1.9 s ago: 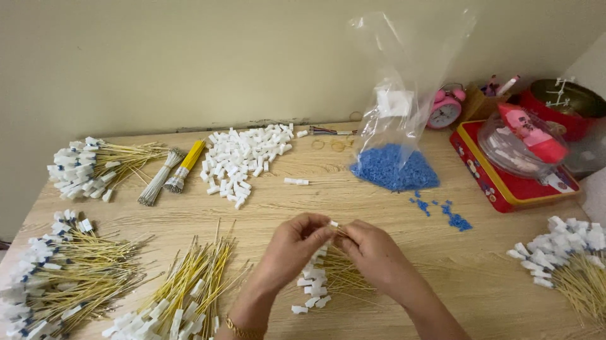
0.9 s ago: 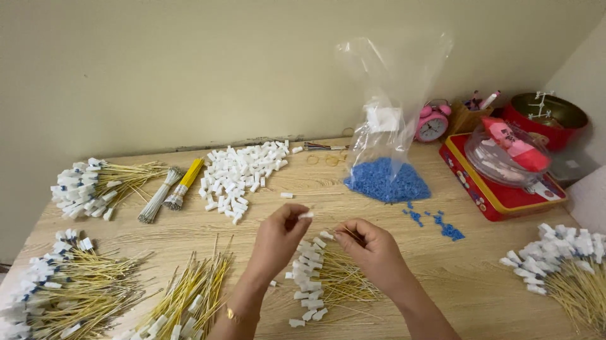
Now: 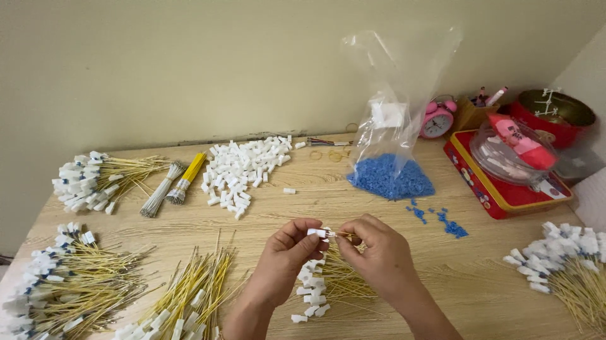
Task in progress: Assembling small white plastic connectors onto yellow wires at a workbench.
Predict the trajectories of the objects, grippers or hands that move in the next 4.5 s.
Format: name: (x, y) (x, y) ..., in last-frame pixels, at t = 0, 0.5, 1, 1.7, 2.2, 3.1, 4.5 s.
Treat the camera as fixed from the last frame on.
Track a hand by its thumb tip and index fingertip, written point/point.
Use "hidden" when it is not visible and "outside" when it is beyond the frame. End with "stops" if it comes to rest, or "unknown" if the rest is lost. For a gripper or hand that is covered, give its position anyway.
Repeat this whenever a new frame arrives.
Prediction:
white plastic connector: (289, 191) (289, 191) (289, 191) (289, 191) (289, 191) hidden (321, 242)
left hand: (315, 236)/(320, 227) (319, 235)/(325, 227) (321, 235)/(326, 227) (325, 237)/(330, 229) (329, 238)/(335, 230) (292, 198)/(296, 191) (310, 229)/(323, 233)

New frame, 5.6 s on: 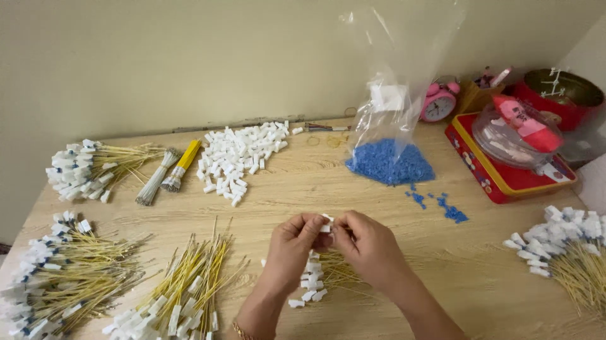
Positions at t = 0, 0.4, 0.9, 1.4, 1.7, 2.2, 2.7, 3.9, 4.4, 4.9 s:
bunch of yellow wires with white connectors: (328, 269) (323, 254) (322, 251) (313, 230) (316, 216) stops
small heap of blue clips: (452, 212) (452, 212) (452, 212) (452, 212) (452, 212) (426, 199) hidden (422, 229) stops
white plastic connector: (326, 228) hidden hidden hidden hidden hidden hidden (309, 249) (312, 251) (313, 254)
thin yellow and white wires: (340, 228) hidden hidden hidden (344, 247) (345, 251) hidden (331, 228) (328, 222) (333, 219)
small blue clip: hidden hidden hidden hidden hidden hidden hidden (349, 248) (331, 250) (323, 251)
left hand: (316, 218)/(325, 224) (271, 240)/(270, 230) (255, 269)/(249, 263) (232, 272)/(229, 262) (297, 271)/(301, 262) (312, 266)/(314, 260) (311, 262)/(315, 256) (303, 251)/(310, 245) (311, 257)/(316, 246) (316, 260)/(320, 251)
right hand: (336, 230)/(341, 227) (330, 286)/(333, 222) (334, 266)/(333, 229) (334, 231)/(325, 217) (363, 211)/(368, 188) (410, 202)/(432, 185) (407, 208)/(406, 201) (354, 254)/(355, 250) (334, 253)/(330, 245) (330, 255)/(327, 249)

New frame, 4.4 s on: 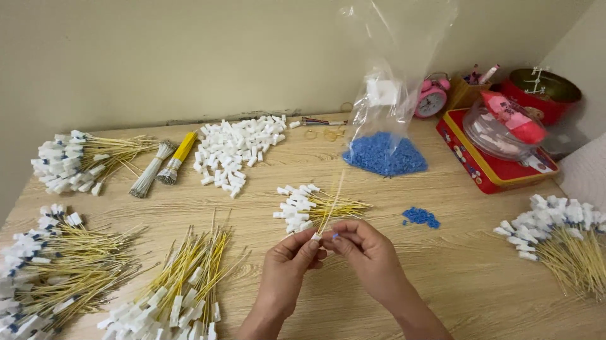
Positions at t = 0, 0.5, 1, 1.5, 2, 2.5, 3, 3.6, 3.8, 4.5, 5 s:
white plastic connector: (316, 237) (318, 239) (321, 242) (326, 241) (324, 258) (309, 287) stops
thin yellow and white wires: (330, 210) (336, 206) (335, 215) (338, 226) (340, 247) (342, 269) (342, 269) hidden hidden hidden hidden
yellow wire pair with white connector: hidden hidden hidden hidden hidden hidden hidden (307, 231) (304, 241) (323, 242) (327, 248)
small blue clip: (335, 235) (327, 237) (324, 237) (326, 240) (324, 259) hidden hidden hidden hidden hidden hidden
left hand: (314, 243)/(318, 232) (320, 246)/(323, 238) (323, 250)/(325, 239) (323, 247)/(328, 242) (320, 262)/(322, 254) (310, 223)/(305, 213) (310, 224)/(306, 218) (303, 238)/(301, 227) (306, 250)/(306, 236) (319, 254)/(321, 237) (327, 263)/(327, 245)
right hand: (338, 238)/(334, 231) (334, 241)/(331, 235) (331, 243)/(327, 238) (330, 249)/(325, 240) (351, 257)/(344, 245) (404, 219)/(410, 219) (388, 221)/(398, 224) (348, 242)/(340, 236) (333, 247)/(327, 239) (339, 246)/(334, 240) (336, 249)/(332, 240)

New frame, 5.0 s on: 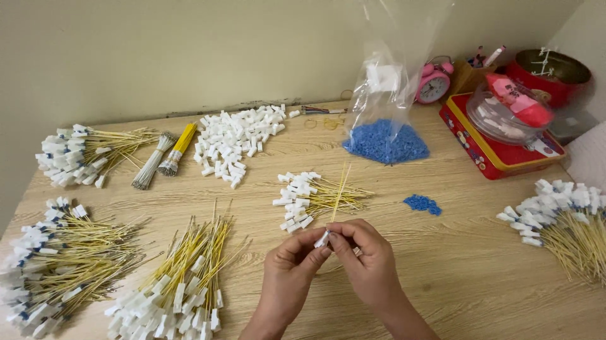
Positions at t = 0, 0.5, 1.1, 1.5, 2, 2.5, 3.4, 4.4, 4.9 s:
yellow wire pair with white connector: (325, 236) (324, 237) (313, 251) (311, 258) stops
yellow wire pair with white connector: hidden hidden hidden hidden hidden (313, 211) (336, 232) (316, 246) (316, 272)
left hand: (326, 251)/(326, 233) (322, 246)/(324, 235) (308, 257)/(307, 241) (311, 229)/(304, 217) (307, 214)/(301, 209) (306, 212)/(315, 206) (335, 242)/(338, 231) (315, 247)/(315, 240) (291, 235)/(289, 228)
right hand: (334, 237)/(330, 228) (335, 247)/(328, 231) (407, 201)/(408, 194) (403, 199)/(407, 198) (375, 224)/(367, 220) (352, 232)/(347, 220) (345, 234)/(341, 225) (409, 215)/(416, 214) (408, 209)/(418, 211)

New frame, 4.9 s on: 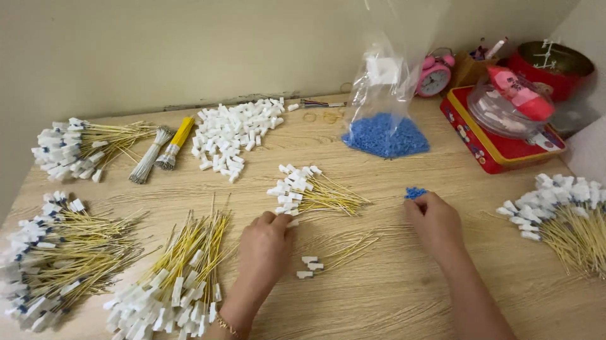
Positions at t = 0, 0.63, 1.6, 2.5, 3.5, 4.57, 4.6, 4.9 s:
yellow wire pair with white connector: (293, 223) (321, 236) (335, 239) (316, 264) hidden hidden hidden hidden
yellow wire pair with white connector: hidden (280, 219) (280, 219) (280, 219) (309, 221) (327, 229) stops
left hand: (291, 229)/(289, 222) (317, 240)/(323, 232) (331, 246)/(339, 236) (287, 233)/(283, 217) (310, 226)/(310, 219) (330, 239)/(330, 231) (330, 240)/(330, 231) (328, 235)/(329, 229)
right hand: (408, 203)/(418, 205) (349, 243)/(344, 235) (341, 248)/(338, 236) (408, 200)/(409, 193) (326, 220)/(324, 220) (337, 231)/(330, 222) (338, 231)/(330, 222) (338, 240)/(330, 221)

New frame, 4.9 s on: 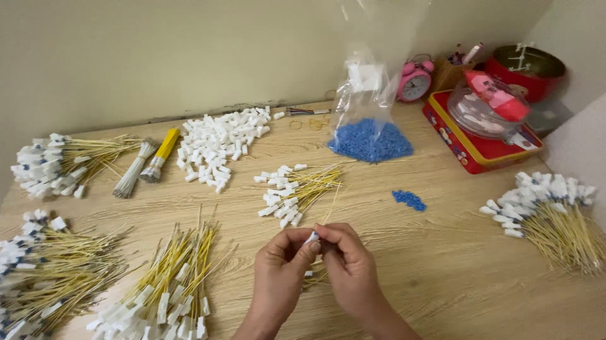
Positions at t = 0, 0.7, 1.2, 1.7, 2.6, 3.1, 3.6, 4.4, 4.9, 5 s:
yellow wire pair with white connector: (313, 237) (321, 241) (304, 260) (304, 260) hidden hidden hidden hidden hidden hidden
yellow wire pair with white connector: hidden (272, 209) (272, 209) (275, 206) (312, 235) (319, 238) (317, 236) (291, 244) hidden hidden
yellow wire pair with white connector: hidden hidden hidden hidden (277, 226) (277, 226) (277, 226) (277, 221) (287, 237) (295, 241)
small blue clip: hidden hidden hidden hidden hidden (324, 232) (320, 232) (297, 244) hidden hidden
left hand: (315, 244)/(316, 237) (322, 246)/(323, 238) (288, 236)/(283, 228) (272, 214)/(263, 211) (316, 243)/(316, 229) (320, 249)/(319, 235) (320, 242)/(319, 227) (278, 224)/(270, 219) (291, 246)/(288, 237) (299, 251)/(297, 239)
right hand: (325, 249)/(317, 230) (337, 249)/(329, 230) (394, 193)/(403, 186) (399, 183)/(404, 183) (321, 234)/(319, 228) (327, 238)/(325, 230) (328, 244)/(324, 228) (390, 195)/(393, 194) (319, 240)/(317, 234) (312, 243)/(312, 238)

